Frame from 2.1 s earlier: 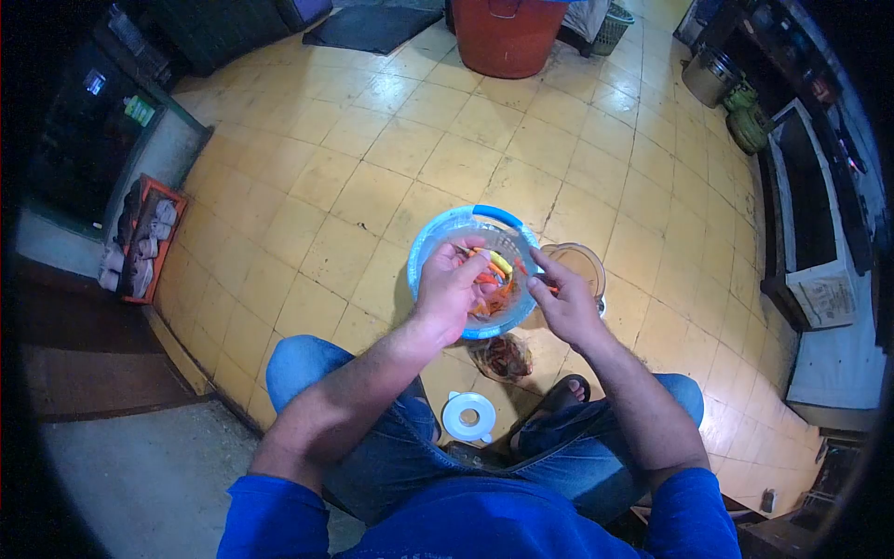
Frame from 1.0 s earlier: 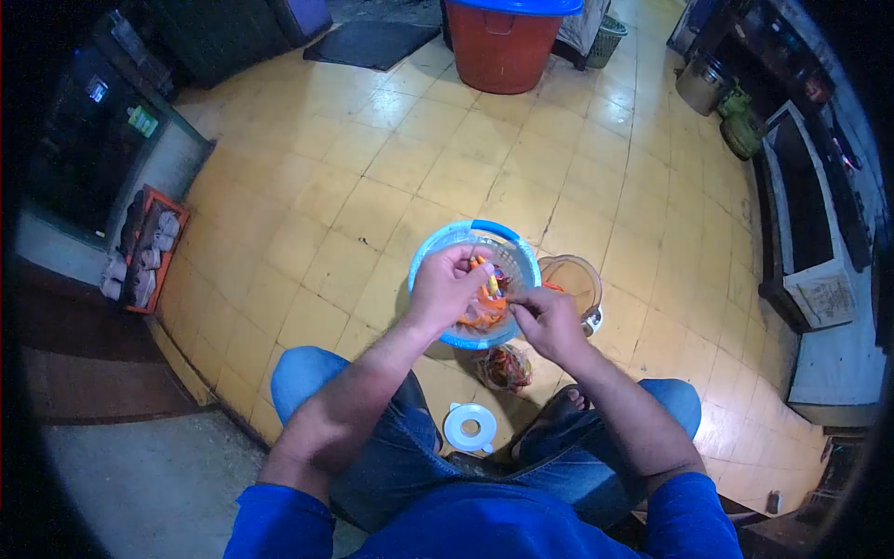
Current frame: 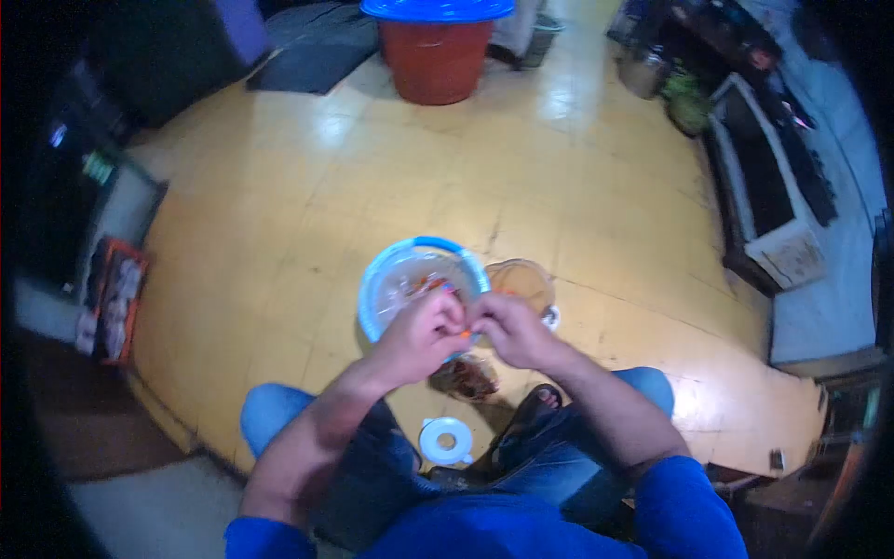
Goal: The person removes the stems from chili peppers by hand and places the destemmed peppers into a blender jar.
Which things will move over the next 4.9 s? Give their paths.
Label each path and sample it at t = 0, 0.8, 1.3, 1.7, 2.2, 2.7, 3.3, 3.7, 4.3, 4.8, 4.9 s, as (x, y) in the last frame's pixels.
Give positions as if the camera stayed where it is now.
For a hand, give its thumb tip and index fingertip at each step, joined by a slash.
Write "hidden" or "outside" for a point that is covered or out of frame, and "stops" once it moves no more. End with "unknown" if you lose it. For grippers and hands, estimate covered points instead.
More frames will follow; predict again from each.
orange chili pepper: (465, 334) (506, 287) hidden hidden hidden hidden hidden hidden hidden hidden hidden
handful of chili peppers: hidden hidden hidden hidden (456, 373) (467, 383) (423, 329) (443, 335) (435, 330) (425, 317) (419, 312)
yellow-orange chili pepper: hidden hidden hidden hidden hidden hidden hidden (440, 331) (472, 311) (452, 307) (445, 297)
orange chili pepper: hidden hidden hidden hidden hidden hidden hidden hidden (420, 319) (409, 305) (401, 302)
left hand: (465, 343)/(459, 318) (453, 301)/(436, 276) (414, 269)/(412, 261) (407, 270)/(407, 263) (404, 260)/(407, 256) (396, 259)/(411, 263) (400, 297)/(445, 291) (414, 294)/(459, 292) (453, 318)/(461, 310) (436, 306)/(445, 302) (427, 298)/(437, 296)
right hand: (475, 324)/(472, 321) (516, 289)/(508, 276) (466, 397)/(466, 392) (464, 379)/(461, 363) (465, 379)/(467, 370) (475, 391)/(471, 387) (435, 367)/(408, 304) (478, 320)/(468, 294) (482, 300)/(484, 298) (481, 292)/(474, 292) (471, 288)/(464, 277)

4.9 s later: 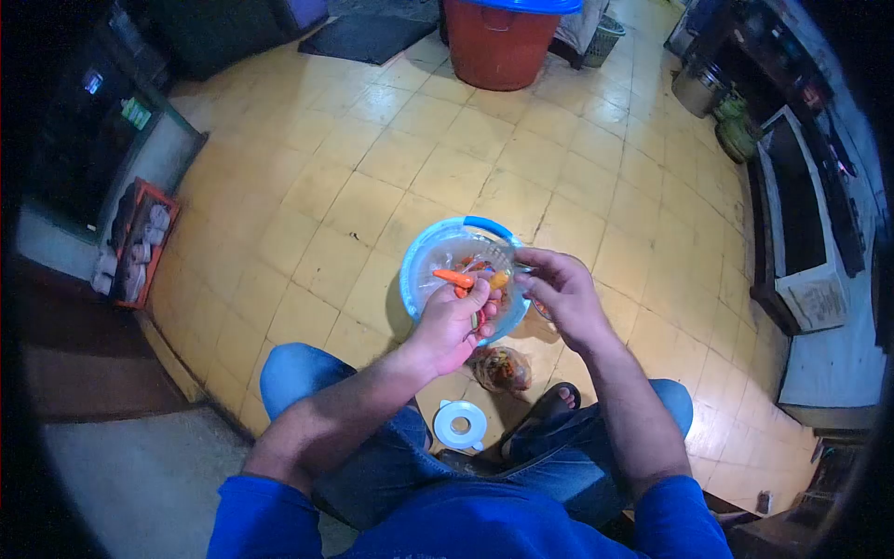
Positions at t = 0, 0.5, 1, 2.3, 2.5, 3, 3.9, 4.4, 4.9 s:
handful of chili peppers: (471, 291) (486, 299) (485, 307) (482, 312) (492, 316) (489, 317) (484, 316) (479, 302) (480, 292)
orange chili pepper: (454, 278) (486, 293) (533, 296) (557, 261) hidden hidden hidden hidden hidden
left hand: (482, 278)/(490, 277) (511, 304)/(517, 306) (521, 305)/(521, 294) (469, 261)/(508, 272) (473, 265)/(513, 277) (471, 264)/(514, 279) (461, 262)/(504, 271) (456, 260)/(494, 266) (488, 294)/(487, 259)
right hand: (528, 274)/(521, 262) (568, 275)/(576, 250) (539, 275)/(527, 284) (566, 268)/(567, 255) (530, 305)/(526, 288) (521, 296)/(516, 291) (518, 295)/(509, 275) (510, 326)/(503, 306) (509, 311)/(508, 294)

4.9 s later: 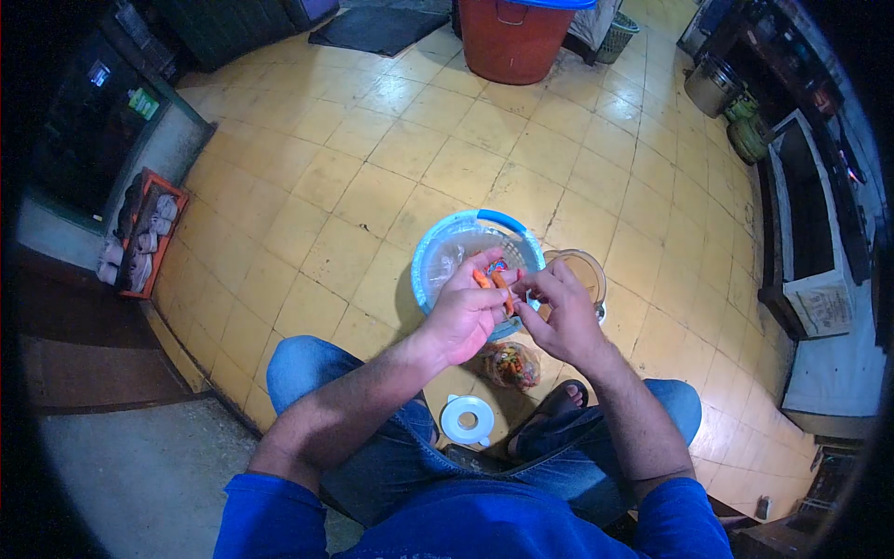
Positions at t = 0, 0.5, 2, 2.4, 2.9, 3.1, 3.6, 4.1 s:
handful of chili peppers: (494, 286) (486, 281) hidden (461, 268) (463, 271) (466, 253) (496, 294) (491, 282)
pale green chili pepper: hidden hidden hidden hidden hidden hidden (524, 297) (515, 279)
left hand: (503, 289)/(502, 254) (497, 269)/(490, 250) (474, 254)/(489, 241) (464, 254)/(480, 240) (463, 250)/(478, 237) (469, 246)/(483, 235) (528, 311)/(528, 288) (517, 280)/(518, 274)
right hand: (524, 306)/(523, 289) (541, 259)/(540, 247) (486, 402)/(485, 399) (492, 408)/(490, 402) (492, 393)/(496, 389) (486, 399)/(487, 390) (536, 302)/(542, 292) (535, 283)/(540, 286)

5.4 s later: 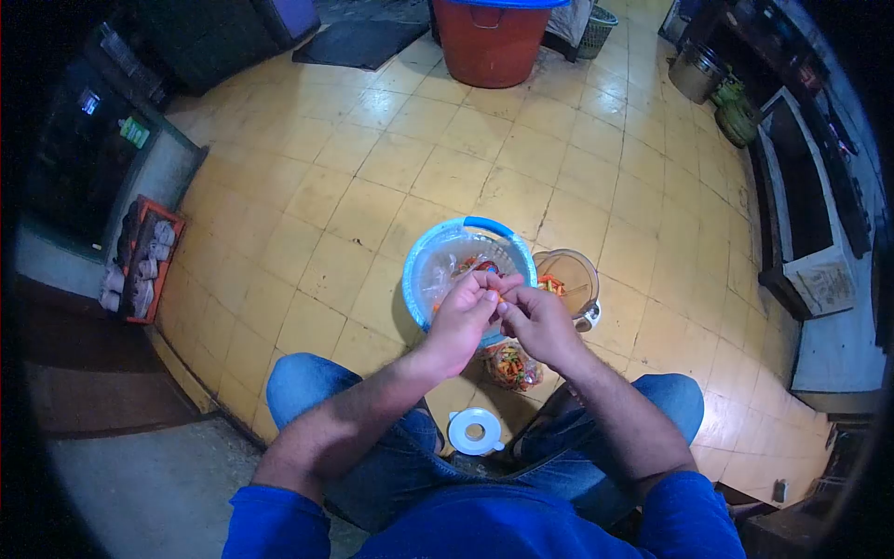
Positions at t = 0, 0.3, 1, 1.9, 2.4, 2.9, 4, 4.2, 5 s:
handful of orange chili peppers: hidden hidden hidden hidden hidden hidden (498, 317) (483, 302) (509, 350)
left hand: (495, 291)/(506, 284) (493, 286)/(496, 282) (488, 287)/(483, 287) (444, 245)/(462, 247) (419, 235)/(442, 236) (421, 233)/(444, 235) (475, 282)/(526, 292) (466, 279)/(505, 277) (491, 293)/(537, 319)
right hand: (497, 307)/(497, 308) (513, 299)/(510, 296) (520, 280)/(515, 254) (509, 383)/(509, 377) (506, 373)/(509, 364) (497, 366)/(497, 355) (515, 336)/(498, 294) (507, 346)/(478, 312) (516, 275)/(509, 270)

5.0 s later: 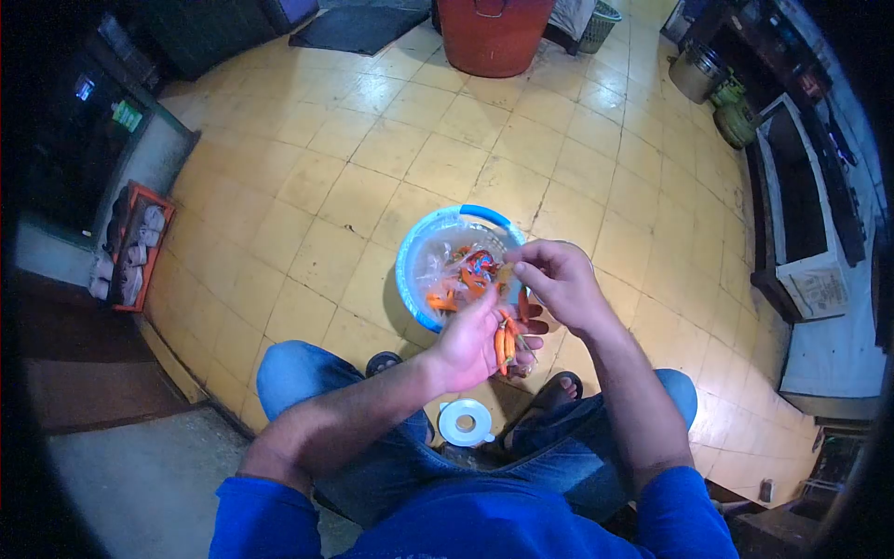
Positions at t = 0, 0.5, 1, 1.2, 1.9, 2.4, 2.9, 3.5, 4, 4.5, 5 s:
handful of orange chili peppers: (506, 342) (487, 311) (482, 298) (471, 288) (483, 317) (473, 314) (474, 311) (496, 324) (481, 282) (485, 304) (483, 286)
orange chili pepper: hidden hidden hidden hidden (489, 294) (493, 289) (516, 267) hidden hidden hidden hidden
left hand: (489, 283)/(535, 311) (505, 290)/(514, 297) (507, 291)/(513, 288) (495, 277)/(504, 280) (469, 265)/(512, 268) (480, 268)/(489, 279) (475, 261)/(496, 273) (493, 276)/(512, 278) (493, 281)/(496, 279) (486, 278)/(496, 265) (487, 277)/(486, 250)
right hand: (516, 266)/(508, 260) (510, 274)/(506, 274) (525, 276)/(524, 281) (516, 263)/(510, 246) (505, 307)/(512, 302) (508, 297)/(508, 291) (528, 275)/(520, 257) (511, 285)/(511, 283) (513, 260)/(509, 260) (570, 251)/(574, 241) (484, 304)/(490, 303)

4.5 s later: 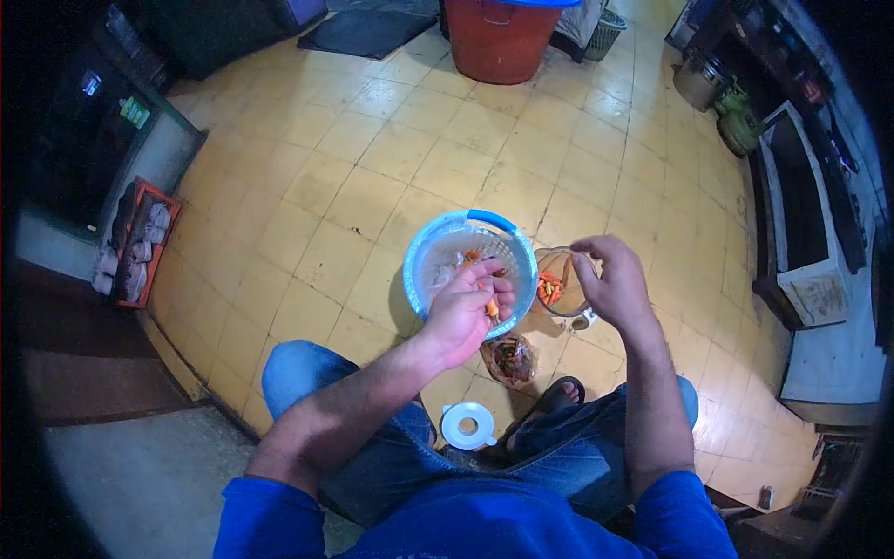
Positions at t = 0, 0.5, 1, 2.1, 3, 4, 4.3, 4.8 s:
handful of orange chili peppers: (492, 306) (491, 289) (469, 267) hidden hidden hidden hidden hidden
handful of red and green chili peppers: hidden hidden hidden hidden hidden hidden (507, 349) (552, 334)
left hand: (493, 281)/(503, 268) (495, 280)/(494, 253) (457, 248)/(454, 231) (422, 218)/(442, 211) (429, 222)/(452, 217) (415, 214)/(441, 210) (415, 212)/(442, 209) (465, 258)/(509, 271)
right hand: (576, 255)/(580, 245) (491, 306)/(497, 306) (499, 275)/(494, 249) (500, 362)/(499, 345) (495, 361)/(506, 344) (489, 364)/(486, 349) (501, 352)/(505, 345) (560, 348)/(550, 326)

